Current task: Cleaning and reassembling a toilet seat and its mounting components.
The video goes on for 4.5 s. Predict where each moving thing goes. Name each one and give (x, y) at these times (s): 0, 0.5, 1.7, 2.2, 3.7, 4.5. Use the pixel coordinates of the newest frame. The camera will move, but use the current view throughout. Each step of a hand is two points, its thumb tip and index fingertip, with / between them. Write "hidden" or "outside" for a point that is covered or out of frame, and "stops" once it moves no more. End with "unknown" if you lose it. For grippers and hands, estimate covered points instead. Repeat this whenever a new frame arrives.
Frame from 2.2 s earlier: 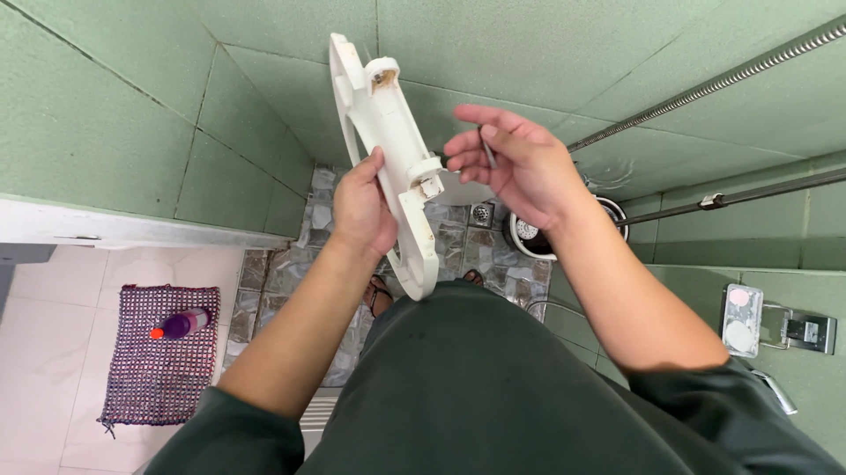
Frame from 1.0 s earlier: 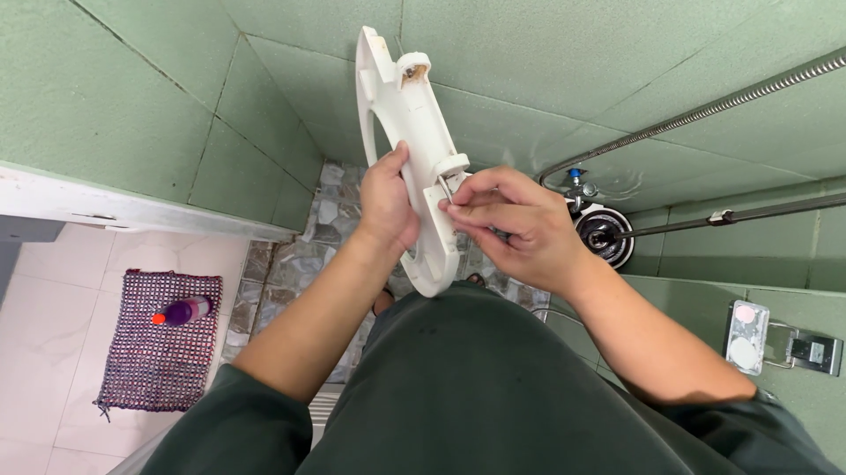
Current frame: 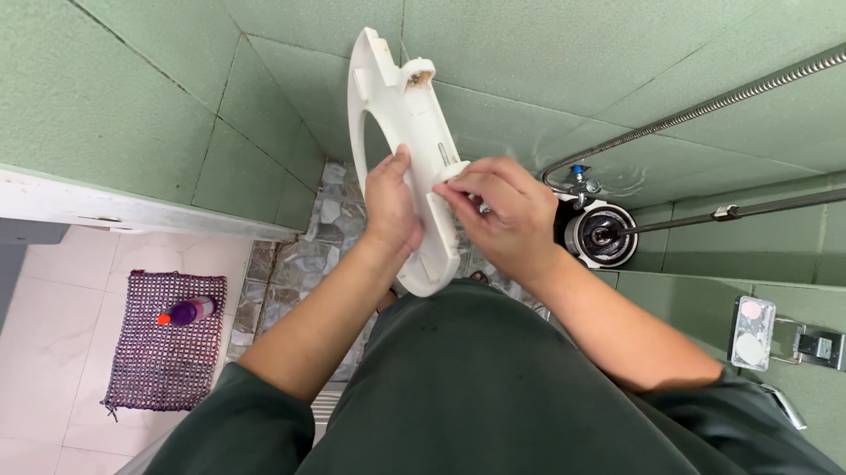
white toilet seat ring: (404, 156) (399, 162) (480, 203) (550, 211) (479, 256) (416, 252)
metal hinge pin: (443, 156) (426, 146) (469, 243) (543, 242) (461, 285) (411, 288)
white toilet lid: hidden hidden (498, 174) (498, 174) (498, 174) (476, 165)
left hand: (399, 147)/(421, 143) (391, 145)/(418, 143) (469, 204)/(472, 216) (542, 205)/(539, 209) (471, 256)/(467, 259) (409, 258)/(417, 264)
right hand: (446, 188)/(456, 180) (444, 174)/(455, 152) (572, 229)/(574, 222) (650, 193)/(654, 175) (553, 261)/(550, 260) (484, 190)/(486, 169)

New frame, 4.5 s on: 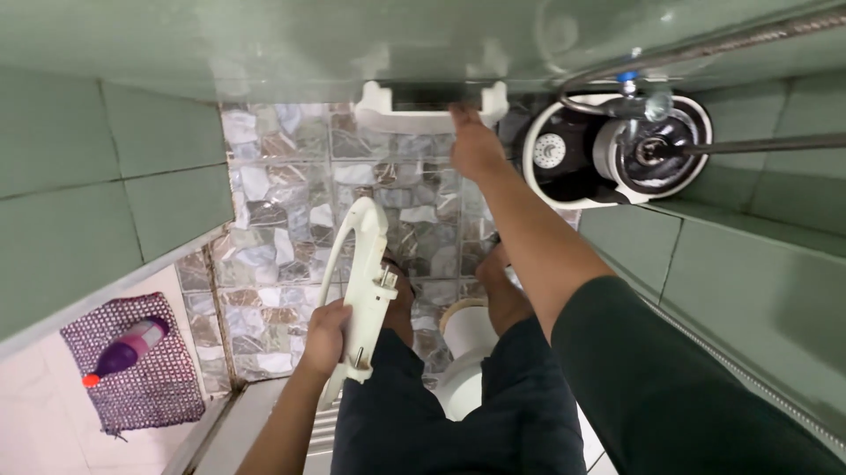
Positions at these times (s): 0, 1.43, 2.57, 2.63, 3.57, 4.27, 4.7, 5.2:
white toilet seat ring: (358, 290) (327, 307) (374, 301) (374, 307) (303, 247) (323, 265) (318, 258) (335, 252)
metal hinge pin: (360, 356) (330, 372) hidden hidden (275, 316) (272, 314) (271, 302) (286, 303)
spin mop with metal handle: (780, 145) (780, 145) outside outside hidden (835, 455) (801, 462) (784, 472)
black and white spin mop bucket: (613, 150) (613, 150) (613, 150) (613, 150) hidden (544, 250) (551, 257) (563, 263)
white toilet lid: (430, 116) (368, 118) (381, 124) stops
left hand: (347, 308)/(364, 307) (313, 325)/(331, 322) (362, 323)/(371, 337) (360, 325)/(370, 339) (292, 259)/(290, 263) (302, 261)/(300, 273) (297, 253)/(293, 262) (313, 247)/(322, 245)
right hand: (456, 144)/(453, 106) (397, 116)/(398, 111) unknown

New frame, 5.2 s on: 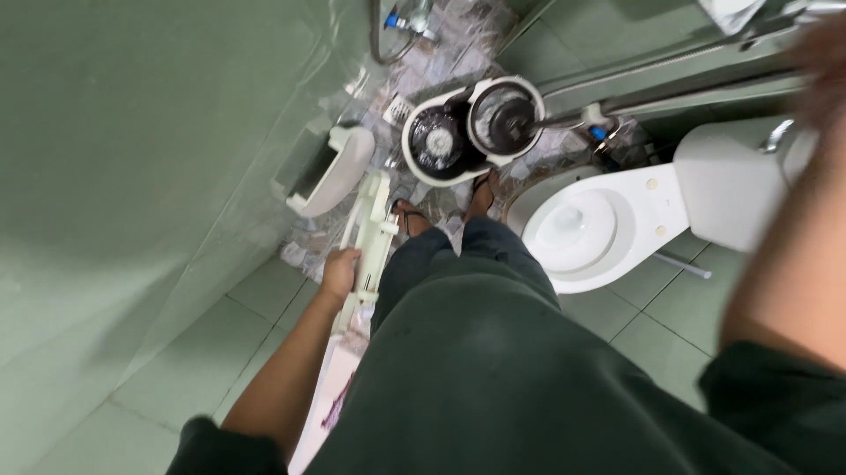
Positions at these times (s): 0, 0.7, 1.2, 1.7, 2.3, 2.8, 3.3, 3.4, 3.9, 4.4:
white toilet seat ring: (368, 248) (378, 243) (373, 255) (357, 256) (363, 254) (378, 237) (373, 262) (366, 266) (349, 297) (348, 295)
metal hinge pin: (369, 287) (375, 277) (372, 289) (359, 292) hidden hidden hidden hidden (373, 317) (368, 318)
spin mop with metal handle: (595, 115) (750, 82) (632, 96) (543, 70) outside outside outside outside stops
black and white spin mop bucket: (469, 132) (469, 132) (469, 132) (469, 132) (440, 72) (440, 65) (439, 58) stops
left hand: (355, 255)/(360, 251) (365, 244)/(371, 251) (360, 262)/(365, 257) (344, 262)/(352, 266) (350, 258)/(356, 260) (370, 244)/(382, 249) (361, 269)/(374, 272) (358, 278)/(370, 279) (346, 308)/(359, 311) (342, 303)/(355, 305)
right hand: outside/(791, 23) (783, 64)/(795, 78) (771, 75)/(797, 79) (738, 46)/(782, 36) outside unknown

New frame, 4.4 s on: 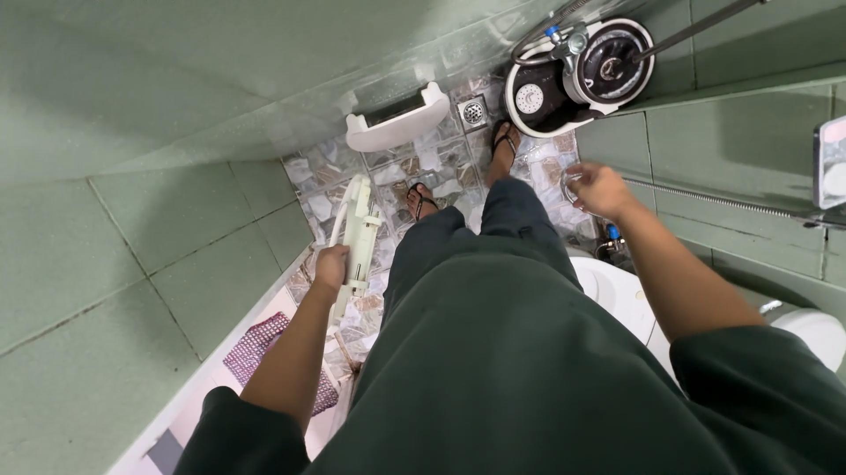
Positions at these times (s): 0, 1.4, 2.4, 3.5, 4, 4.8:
white toilet seat ring: (353, 243) (427, 217) (407, 197) (491, 171) (467, 188) (464, 185)
metal hinge pin: (358, 273) (401, 245) hidden hidden (457, 220) (452, 219)
spin mop with metal handle: (707, 24) (707, 24) (707, 24) (707, 24) (673, 59) (630, 104)
black and white spin mop bucket: (576, 79) (576, 79) (576, 79) (576, 71) (570, 68) (535, 142)
left hand: (344, 246)/(353, 255) (416, 212)/(416, 212) (398, 187)/(403, 197) (486, 173)/(493, 181) (458, 188)/(466, 197) (458, 180)/(468, 189)
right hand: (570, 185)/(568, 174) (556, 347)/(554, 340) (474, 289)/(473, 285) (532, 133)/(548, 120) unknown

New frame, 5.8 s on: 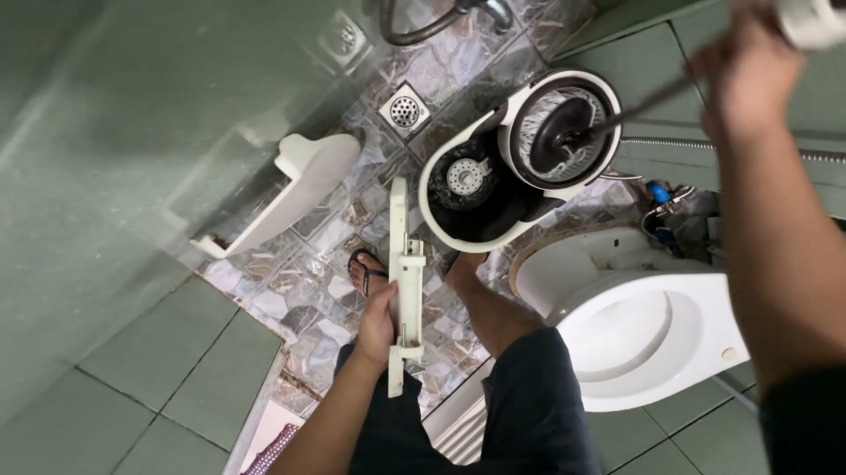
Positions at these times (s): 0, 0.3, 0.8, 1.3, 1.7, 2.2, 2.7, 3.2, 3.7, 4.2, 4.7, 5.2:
white toilet seat ring: (403, 286) (413, 283) (408, 268) (405, 257) (392, 280) (376, 402) outside outside hidden outside outside outside
metal hinge pin: (400, 330) (402, 327) (405, 320) (394, 333) (385, 345) outside outside outside outside outside outside outside
spin mop with metal handle: (668, 92) (677, 77) outside stops
left hand: (392, 285)/(411, 292) (398, 283)/(416, 289) (396, 267)/(417, 276) (388, 262)/(408, 270) (375, 279)/(396, 284) (348, 394)/(388, 379) outside unknown
right hand: (747, 25)/(750, 32) outside/(759, 2) (488, 192)/(491, 186) (471, 160)/(475, 166) (479, 193)/(491, 188) (526, 227)/(533, 210) unknown

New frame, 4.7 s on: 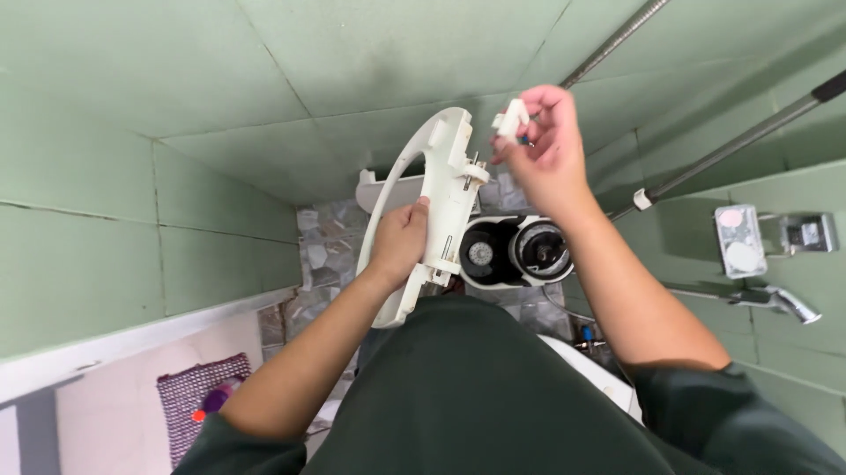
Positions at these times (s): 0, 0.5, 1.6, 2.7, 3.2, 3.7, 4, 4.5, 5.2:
white toilet seat ring: (426, 214) (376, 204) (301, 201) (311, 187) (290, 187) (292, 179) (307, 201) (317, 224) (295, 238)
metal hinge pin: (447, 248) (410, 236) (320, 221) hidden hidden hidden hidden hidden hidden
small white hinge bracket: (510, 120) (455, 162) (411, 239) hidden hidden (362, 140) (343, 128) (274, 97) (263, 155)
left hand: (424, 199)/(437, 227) (377, 189)/(391, 212) (288, 175)/(313, 179) (292, 186)/(304, 199) (266, 225)/(287, 215) (184, 209)/(256, 185) (231, 206)/(287, 187) (234, 212)/(290, 203) (217, 218)/(283, 211)
right hand: (498, 149)/(520, 101) (403, 179)/(435, 134) (406, 243)/(400, 235) (380, 186)/(371, 190) (260, 287)/(257, 229) (356, 160)/(357, 118) (339, 138)/(329, 85) (289, 113)/(247, 80) (285, 160)/(247, 142)

